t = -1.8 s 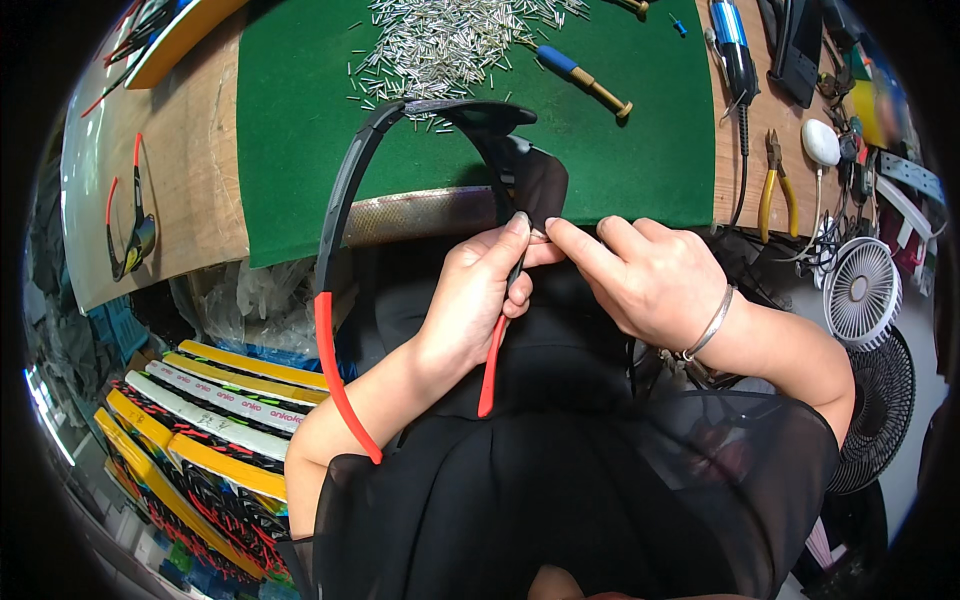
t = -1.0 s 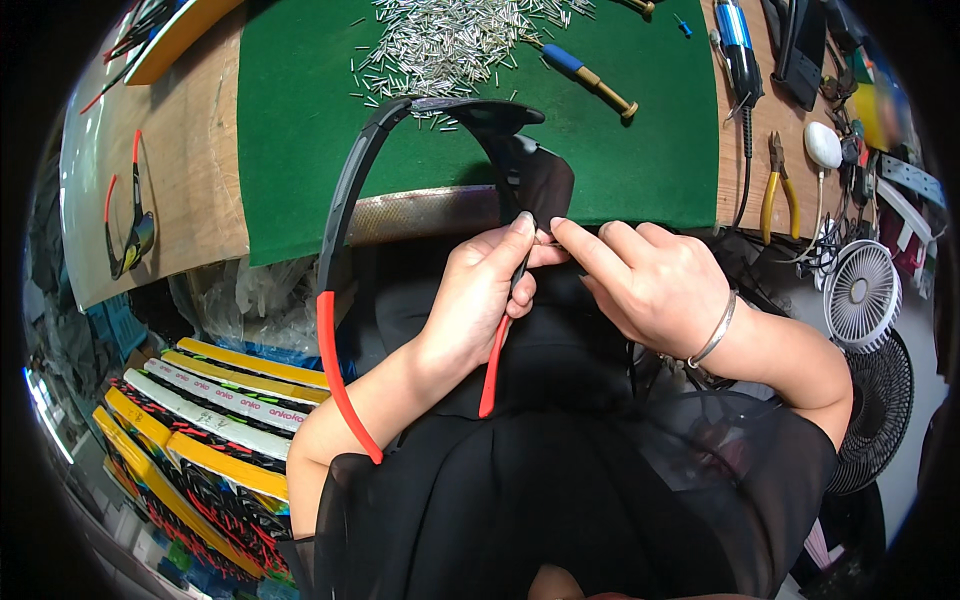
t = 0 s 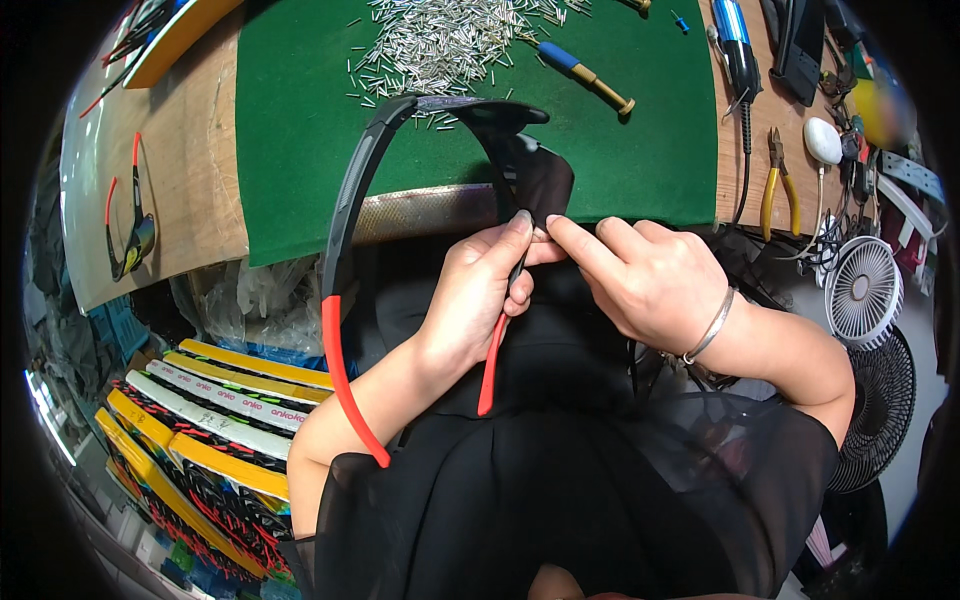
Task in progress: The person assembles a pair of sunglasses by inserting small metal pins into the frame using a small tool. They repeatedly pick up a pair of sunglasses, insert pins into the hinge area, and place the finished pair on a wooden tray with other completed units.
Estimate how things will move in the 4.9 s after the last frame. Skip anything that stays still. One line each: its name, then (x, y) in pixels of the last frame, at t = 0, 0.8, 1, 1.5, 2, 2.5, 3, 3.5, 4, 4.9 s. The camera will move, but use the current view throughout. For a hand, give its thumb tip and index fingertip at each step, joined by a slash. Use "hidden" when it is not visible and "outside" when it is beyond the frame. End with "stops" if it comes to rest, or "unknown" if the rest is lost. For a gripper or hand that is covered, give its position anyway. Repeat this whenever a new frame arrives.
black sunglasses with red tips: (486, 129) (486, 126) (485, 128) (493, 133) (493, 132) (498, 127) (478, 104) (539, 214) (451, 212) (162, 227)
green corded tool with brass tip: hidden hidden hidden hidden hidden hidden (663, 98) (694, 110) stops
left hand: (526, 212)/(543, 236) (522, 212)/(549, 234) (520, 209)/(550, 234) (519, 210)/(551, 239) (520, 213)/(542, 253) (519, 210)/(546, 248) (526, 210)/(552, 219) (515, 227)/(532, 213) (413, 200)/(386, 143) (130, 236)/(144, 249)
right hand: (607, 271)/(566, 223) (606, 266)/(564, 216) (604, 264)/(565, 214) (600, 268)/(558, 213) (595, 269)/(551, 209) (582, 268)/(548, 213) (664, 111)/(667, 58) (564, 187)/(527, 136) (469, 251)/(454, 227) (554, 175)/(549, 171)

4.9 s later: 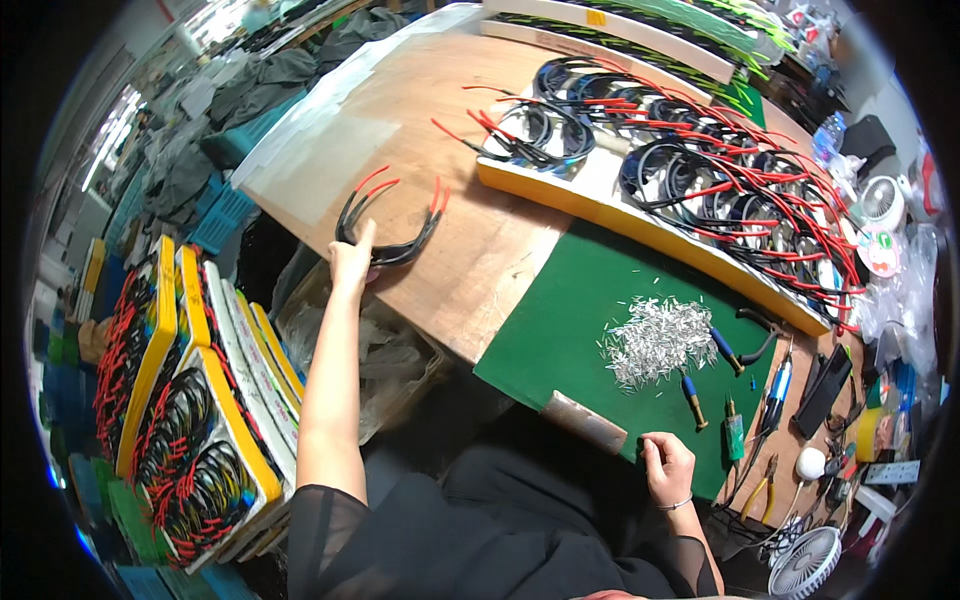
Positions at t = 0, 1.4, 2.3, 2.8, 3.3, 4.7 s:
black sunglasses with red tips: (382, 252) (493, 259) (596, 130) (588, 145) (593, 138) (608, 166)
black sunglasses with red tips: (399, 256) (495, 279) (605, 141) (601, 151) (606, 144) (625, 178)
black sunglasses with red tips: (567, 138) (567, 138) (551, 62) (439, 252) (487, 269) (682, 442)
black sunglasses with red tips: (582, 141) (582, 141) (561, 68) (447, 259) (496, 273) (502, 256)
left hand: (362, 227)/(352, 244) (490, 220)/(475, 201) (541, 110)/(535, 100) (426, 301)/(418, 283) (455, 315)/(459, 297) (596, 422)/(616, 388)
right hand: (647, 441)/(646, 437) (514, 324)/(525, 300) (615, 189)/(617, 191) (586, 182)/(591, 185) (571, 183)/(596, 164) (669, 522)/(676, 516)

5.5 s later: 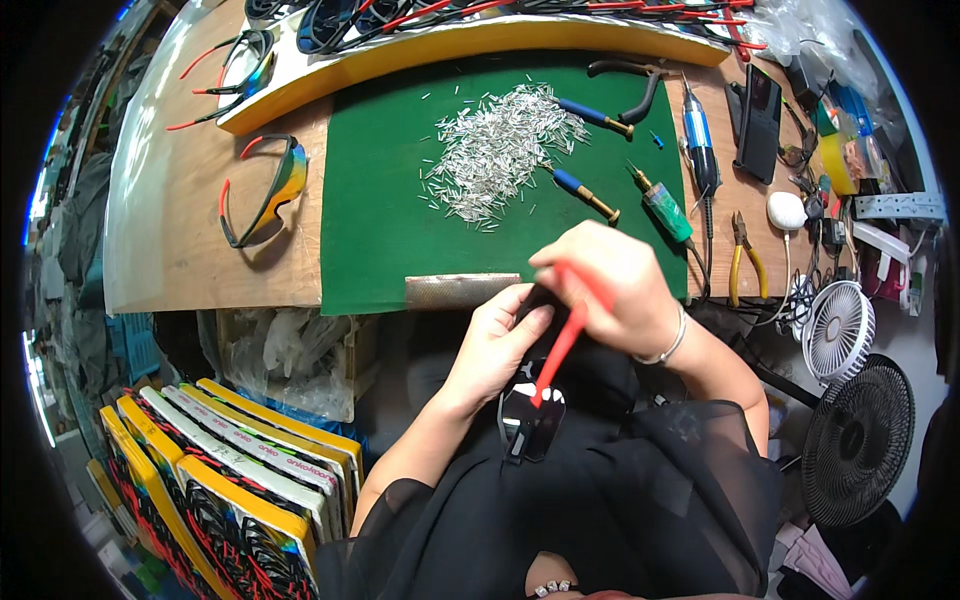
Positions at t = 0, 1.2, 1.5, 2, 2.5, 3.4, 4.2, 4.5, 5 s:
black sunglasses with red tips: (537, 382) (534, 331) (525, 306) (505, 314) (477, 259) (477, 281) (483, 290) (485, 287) (491, 274)
blue and brass screwdriver: (583, 193) (583, 193) (583, 193) (583, 193) (577, 183) (590, 305) (563, 301) (563, 300) (571, 298)
left hand: (548, 309)/(558, 290) (536, 410)/(547, 313) (518, 325)/(534, 329) (540, 318)/(554, 337) (533, 314)/(550, 323) (532, 304)/(547, 320) (537, 308)/(553, 331) (538, 304)/(553, 326) (534, 299)/(551, 323)
right hand: (554, 277)/(548, 262) (563, 246)/(546, 220) (551, 273)/(512, 245) (544, 316)/(520, 247) (574, 194)/(587, 182) (583, 306)/(587, 292) (574, 313)/(586, 302) (574, 311)/(590, 302) (572, 306)/(595, 291)

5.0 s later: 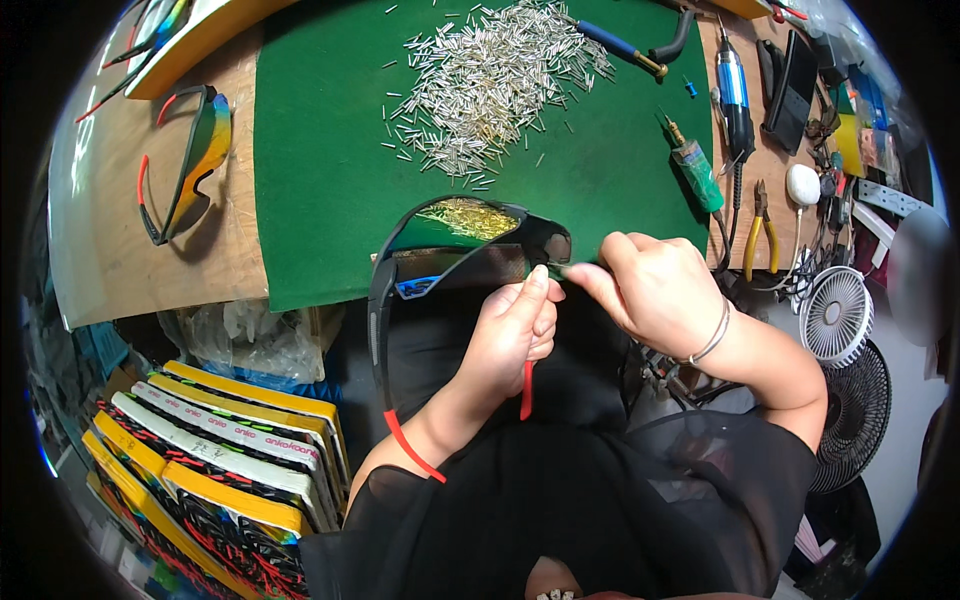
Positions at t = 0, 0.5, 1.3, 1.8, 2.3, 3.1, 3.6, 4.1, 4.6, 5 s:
black sunglasses with red tips: (480, 235) (479, 232) (476, 226) (480, 226) (477, 226) (490, 227) (486, 224) (483, 219) (480, 214) (553, 280)
blue and brass screwdriver: (585, 273) (600, 278) (589, 270) (598, 275) (591, 273) (601, 276) (594, 270) (607, 278) (597, 271) (623, 248)
right hand: (586, 283)/(615, 267) (580, 285)/(613, 277) (595, 289)/(612, 264) (580, 286)/(615, 274) (596, 293)/(618, 270) (588, 293)/(618, 269) (608, 296)/(614, 266) (593, 285)/(619, 268) (593, 285)/(623, 266) (599, 285)/(596, 252)

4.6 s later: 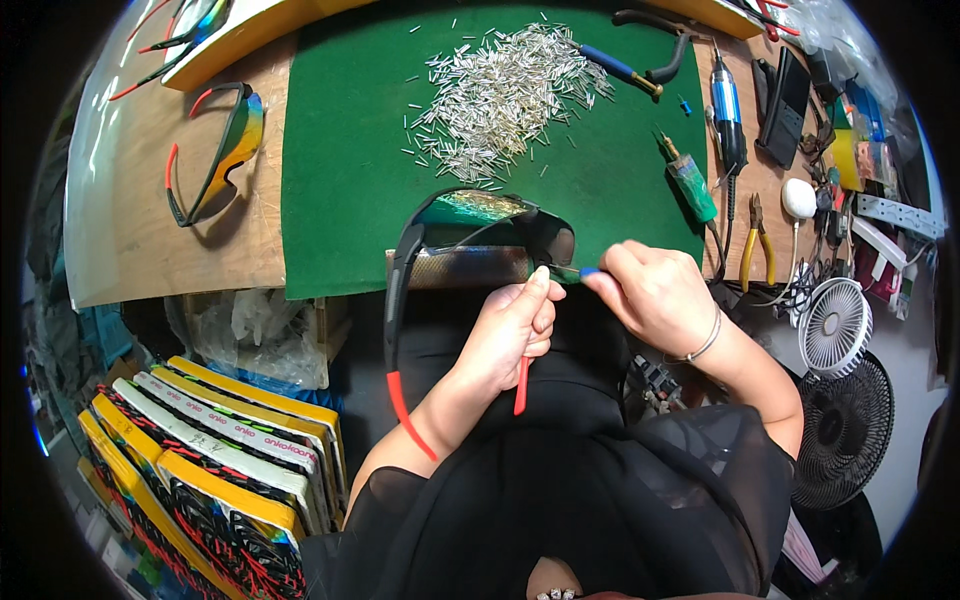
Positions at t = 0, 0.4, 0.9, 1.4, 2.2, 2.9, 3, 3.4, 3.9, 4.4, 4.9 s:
black sunglasses with red tips: (487, 222) (553, 283) (436, 257) (468, 249) (525, 316) (549, 325) (552, 336) (546, 345) (549, 353) (543, 347) (399, 302)
blue and brass screwdriver: (594, 276) (618, 252) (607, 151) (583, 159) stops
yellow-handled cutting pliers: (754, 235) (754, 235) (754, 235) (752, 230) (593, 354) (609, 355) (610, 366) (611, 374) (623, 369) (624, 365) (593, 358)
left hand: (539, 268)/(556, 295) (555, 298)/(568, 312) (514, 265)/(533, 282) (532, 248)/(546, 267) (492, 303)/(506, 289) (511, 301)/(520, 291) (518, 306)/(527, 295) (523, 314)/(531, 305) (529, 320)/(534, 305) (510, 305)/(523, 305) (431, 257)/(459, 277)
right hand: (590, 288)/(619, 271) (596, 287)/(594, 257) (593, 194)/(606, 148) (736, 244)/(751, 253) (563, 353)/(568, 312) (566, 358)/(562, 336) (571, 359)/(575, 328) (584, 366)/(591, 335) (586, 379)/(578, 354) (578, 374)/(574, 351) (594, 384)/(600, 350)

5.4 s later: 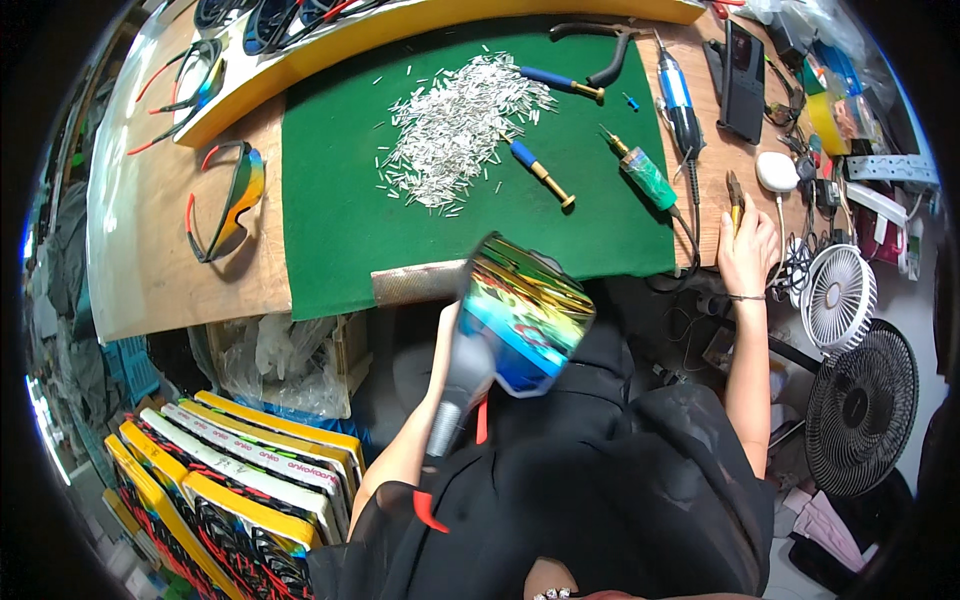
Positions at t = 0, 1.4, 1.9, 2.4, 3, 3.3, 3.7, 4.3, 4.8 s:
black sunglasses with red tips: (521, 312) (533, 276) (486, 306) (438, 292) (468, 285) (484, 298) (492, 274) (461, 255) (471, 238)
green corded tool with brass tip: (645, 175) (645, 175) (645, 175) (620, 218) (551, 212) (552, 203) (547, 200) (568, 263) (583, 317)
small metal pin: hidden hidden hidden hidden (495, 176) (495, 176) (498, 178) (548, 225) (525, 299)
left hand: (507, 302)/(521, 298) (516, 312)/(532, 303) (507, 307)/(524, 332) (488, 310)/(507, 325) (505, 302)/(525, 321) (512, 311)/(534, 333) (513, 305)/(528, 325) (508, 291)/(531, 312) (508, 286)/(529, 310)
right hand: (726, 223)/(753, 202) (549, 270)/(537, 257) (584, 276)/(584, 220) (609, 229)/(605, 190) (546, 220)/(533, 181) (534, 224)/(512, 185) (531, 218)/(510, 179) (596, 271)/(559, 231) (579, 327)/(550, 301)

